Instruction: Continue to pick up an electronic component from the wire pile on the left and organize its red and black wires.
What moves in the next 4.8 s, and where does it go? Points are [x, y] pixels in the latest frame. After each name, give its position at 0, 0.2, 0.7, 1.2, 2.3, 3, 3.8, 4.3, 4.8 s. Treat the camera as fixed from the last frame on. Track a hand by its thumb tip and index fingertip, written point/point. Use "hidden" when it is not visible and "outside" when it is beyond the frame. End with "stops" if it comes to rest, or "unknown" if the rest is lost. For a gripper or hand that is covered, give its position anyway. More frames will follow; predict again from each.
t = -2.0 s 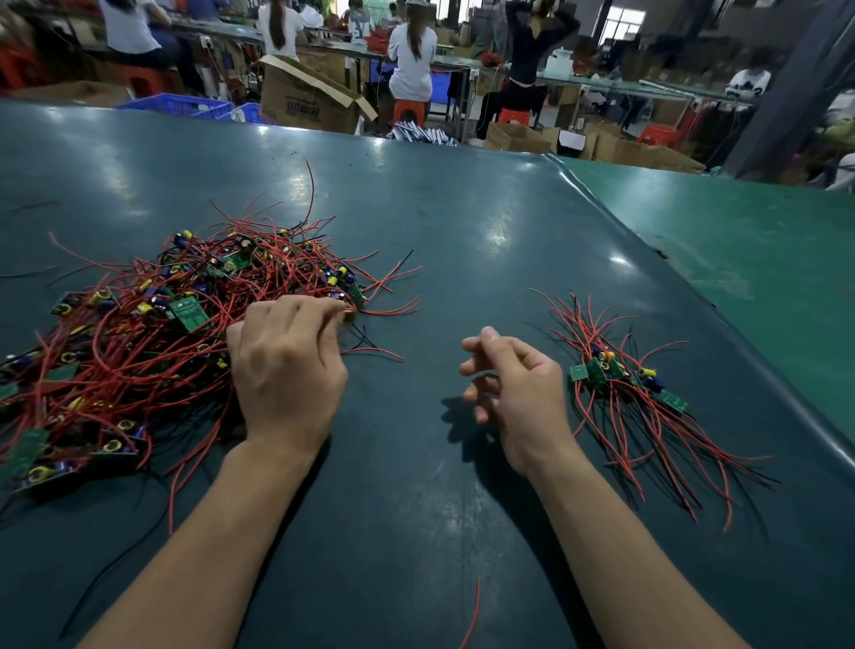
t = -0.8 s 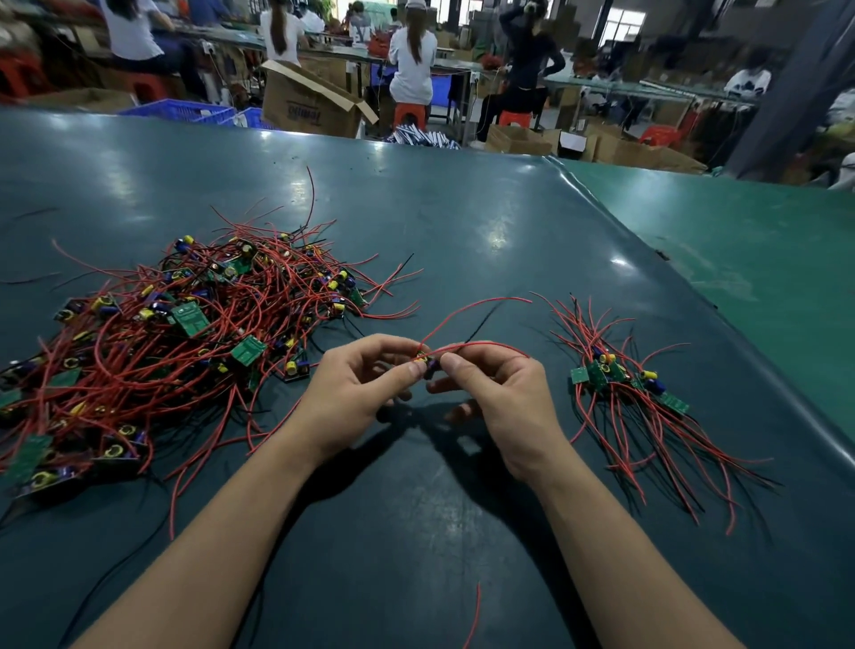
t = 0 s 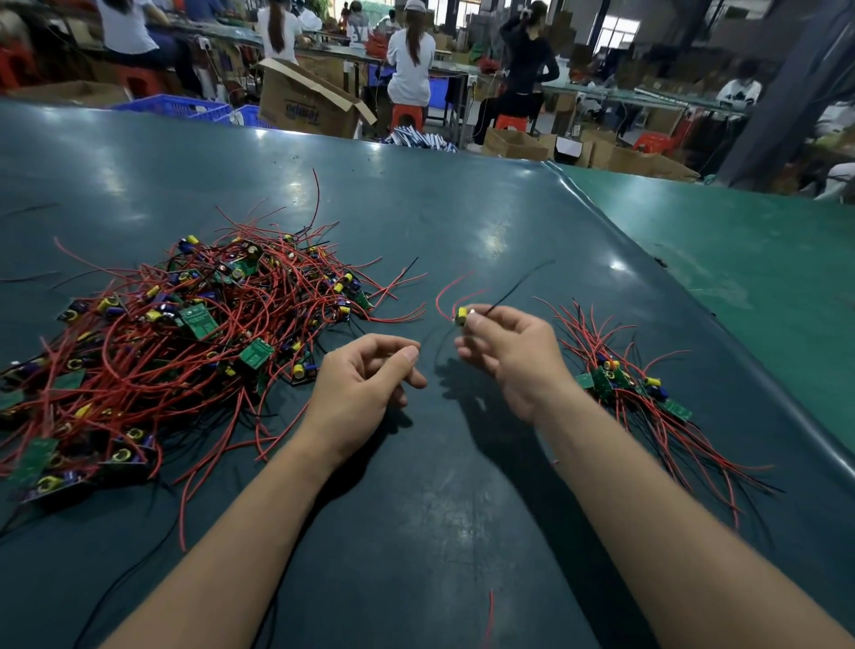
small yellow and blue component with red and black wires: [464, 316] [446, 269] [428, 278] stops
green circuit board with red and black wires: hidden hidden hidden hidden [422, 331] [442, 360] [443, 363] [438, 360] [437, 354]
left hand: [409, 352]/[417, 352] [414, 355]/[419, 358] [403, 367]/[405, 373] [409, 359]/[409, 350] [411, 333]/[419, 346] [441, 368]/[430, 379] [442, 366]/[429, 382] [442, 362]/[426, 380] [440, 355]/[429, 370]
right hand: [463, 323]/[464, 319] [446, 275]/[449, 268] [248, 269]/[256, 242] [265, 269]/[272, 277] [528, 304]/[524, 307] [453, 365]/[452, 375] [470, 349]/[452, 359] [474, 341]/[467, 364] [485, 360]/[487, 352]

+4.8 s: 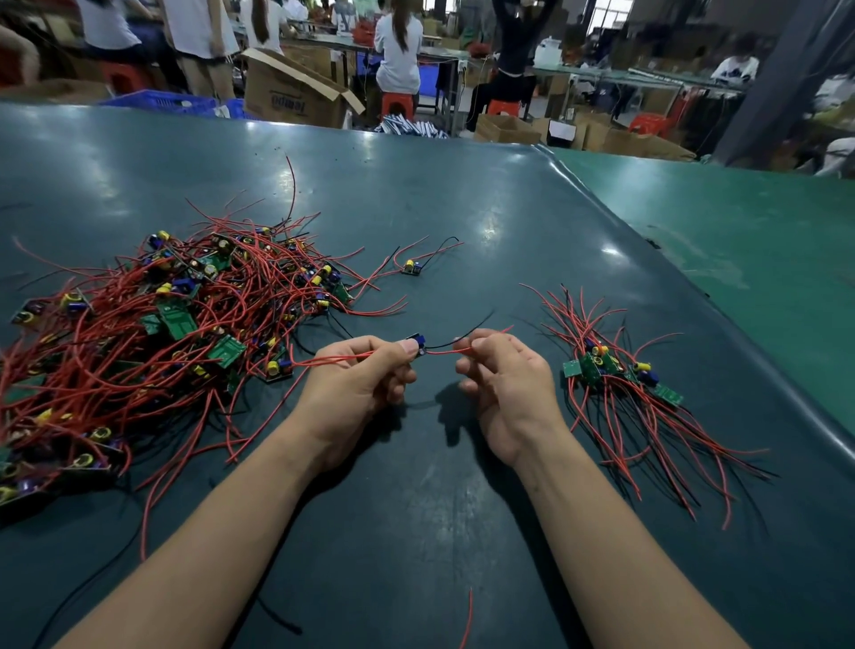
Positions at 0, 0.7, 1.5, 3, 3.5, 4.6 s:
green circuit board with red and black wires: [415, 344] [415, 349] [424, 357] [430, 364] [428, 360] [420, 350]
left hand: [417, 345]/[407, 361] [412, 347]/[408, 365] [427, 359]/[398, 379] [434, 364]/[413, 390] [430, 363]/[409, 387] [422, 357]/[398, 380]
right hand: [468, 348]/[468, 341] [439, 342]/[434, 344] [439, 347]/[439, 355] [511, 342]/[509, 326] [539, 318]/[540, 318] [536, 314]/[531, 324]

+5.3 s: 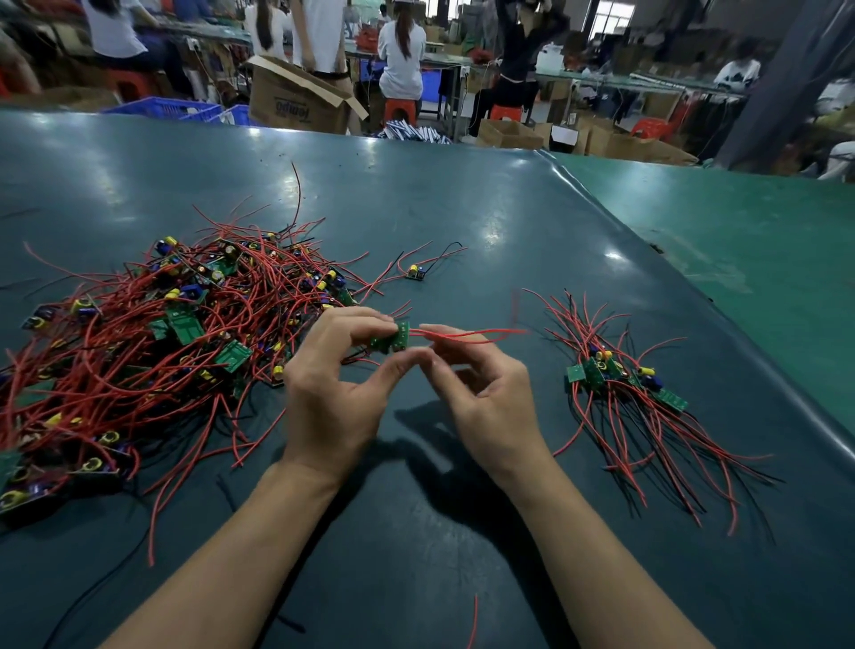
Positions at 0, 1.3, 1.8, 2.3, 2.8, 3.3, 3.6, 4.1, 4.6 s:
green circuit board with red and black wires: [393, 339] [435, 363] [421, 354] [432, 361] [414, 339] [436, 363] [441, 366] [444, 369] [434, 367]
left hand: [416, 344]/[389, 328] [429, 375]/[429, 370] [421, 368]/[417, 360] [431, 374]/[425, 370] [410, 355]/[405, 355] [435, 380]/[427, 380] [439, 384]/[430, 382] [443, 385]/[434, 386] [431, 383]/[422, 385]
right hand: [426, 358]/[422, 331] [487, 333]/[498, 336] [482, 325]/[487, 335] [494, 329]/[504, 339] [459, 338]/[450, 343] [480, 329]/[477, 338] [495, 325]/[488, 335] [512, 334]/[512, 330] [532, 319]/[544, 319]

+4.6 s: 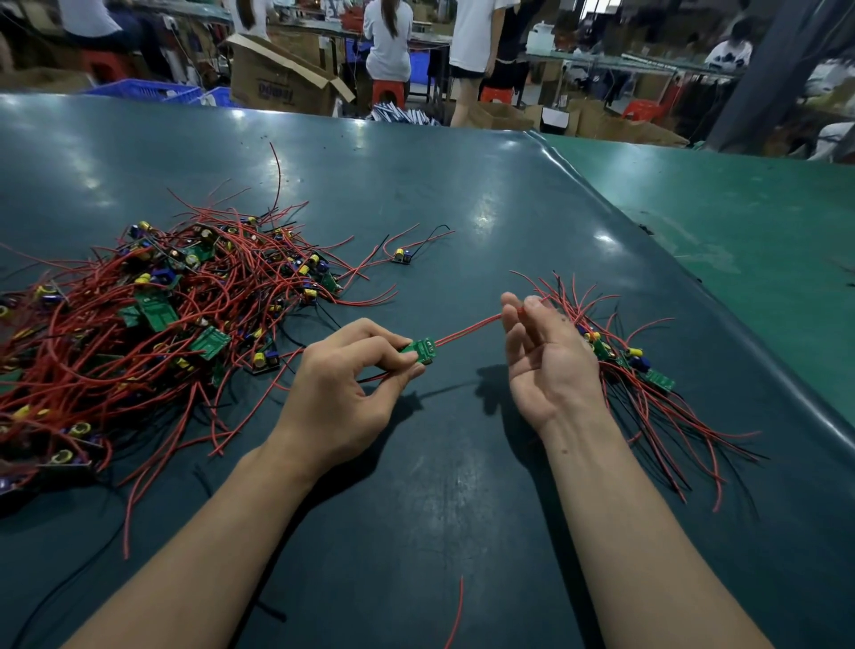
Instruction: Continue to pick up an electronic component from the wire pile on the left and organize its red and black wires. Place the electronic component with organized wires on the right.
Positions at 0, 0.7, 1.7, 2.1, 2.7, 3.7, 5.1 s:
green circuit board with red and black wires: [419, 351] [419, 344] [391, 311] [481, 311] [582, 345] stops
green circuit board with red and black wires: [210, 343] [210, 343] [210, 343] [210, 343] hidden [208, 346] [430, 344]
left hand: [415, 366]/[405, 368] [412, 359]/[402, 362] [382, 330]/[382, 328] [353, 312]/[351, 311] [299, 317]/[295, 301] [223, 332]/[189, 328] [418, 352]/[390, 362]
right hand: [518, 300]/[530, 300] [531, 296]/[552, 305] [467, 299]/[444, 323] [473, 306]/[463, 331] [505, 320]/[490, 338] [446, 338]/[433, 357] [443, 317]/[413, 326]

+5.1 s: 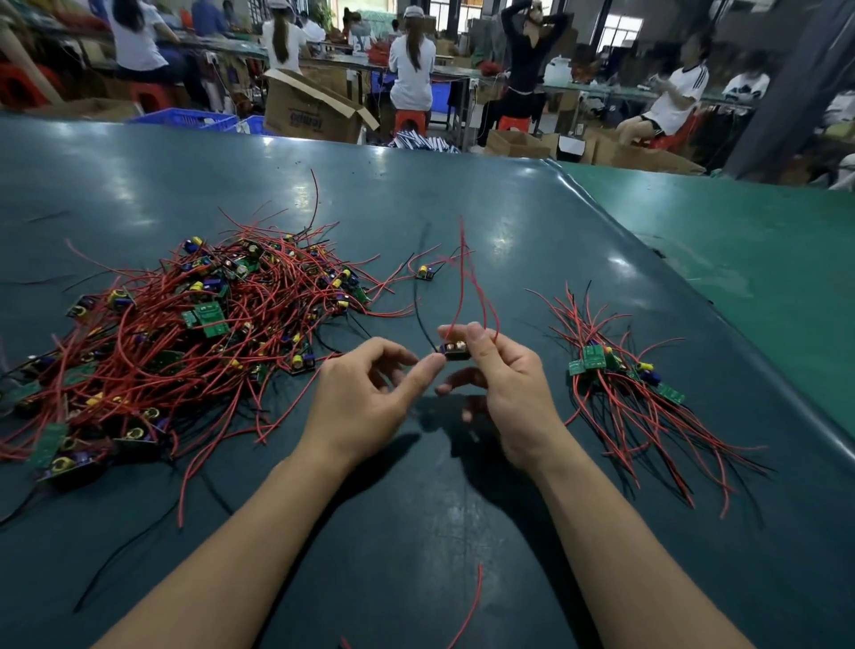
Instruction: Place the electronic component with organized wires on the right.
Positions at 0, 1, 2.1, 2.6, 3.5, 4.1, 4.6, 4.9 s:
green circuit board with red and black wires: [454, 349] [430, 352] [442, 369] [442, 366] [433, 352] [439, 367] [384, 315] [348, 289]
left hand: [443, 355]/[417, 365] [441, 371]/[428, 353] [454, 383]/[443, 375] [451, 382]/[442, 374] [443, 374]/[436, 363] [449, 387]/[438, 376] [388, 320]/[380, 313] [357, 296]/[340, 307]
right hand: [466, 325]/[438, 334] [456, 333]/[447, 351] [492, 321]/[490, 357] [526, 321]/[525, 311] [441, 348]/[434, 352] [546, 312]/[532, 329] [515, 317]/[520, 330] [480, 323]/[470, 334]

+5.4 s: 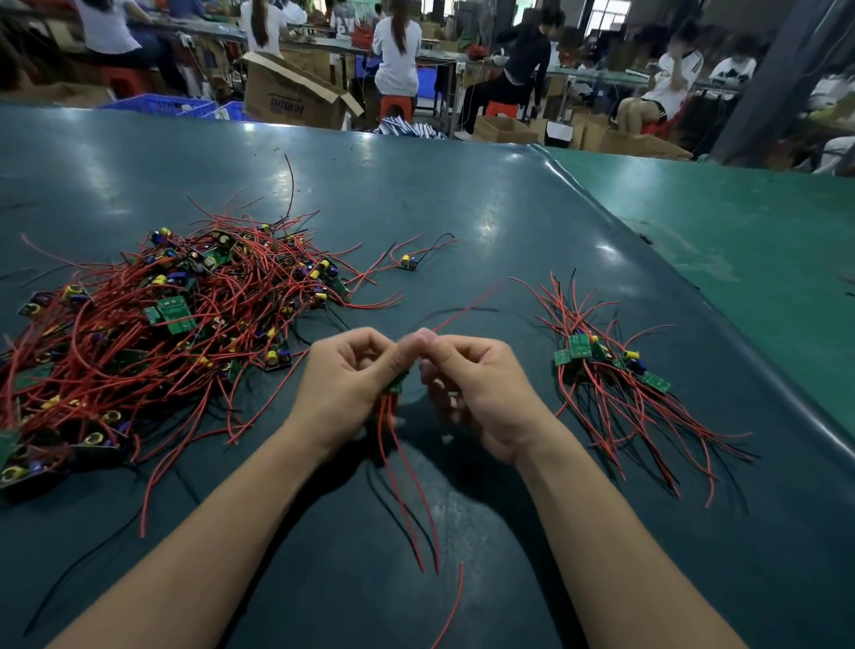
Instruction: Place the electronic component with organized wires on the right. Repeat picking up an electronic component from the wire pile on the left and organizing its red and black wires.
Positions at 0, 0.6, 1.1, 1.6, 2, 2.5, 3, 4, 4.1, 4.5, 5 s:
green circuit board with red and black wires: [397, 381] [410, 393] [415, 392] [408, 398] [406, 393] [414, 403] [405, 379] [581, 327] stops
left hand: [418, 338]/[405, 366] [424, 358]/[440, 382] [429, 358]/[437, 392] [431, 364]/[435, 403] [428, 356]/[436, 396] [437, 367]/[442, 405] [415, 336]/[446, 341] [359, 323]/[372, 311] [369, 330]/[380, 332] [256, 336]/[238, 320] [312, 299]/[310, 288]
right hand: [416, 336]/[407, 365] [417, 341]/[405, 361] [437, 334]/[412, 346] [481, 318]/[458, 326] [483, 307]/[474, 315] [488, 313]/[475, 327] [414, 356]/[425, 407] [540, 313]/[518, 324] [521, 308]/[498, 323] [463, 323]/[449, 343] [441, 333]/[429, 352]

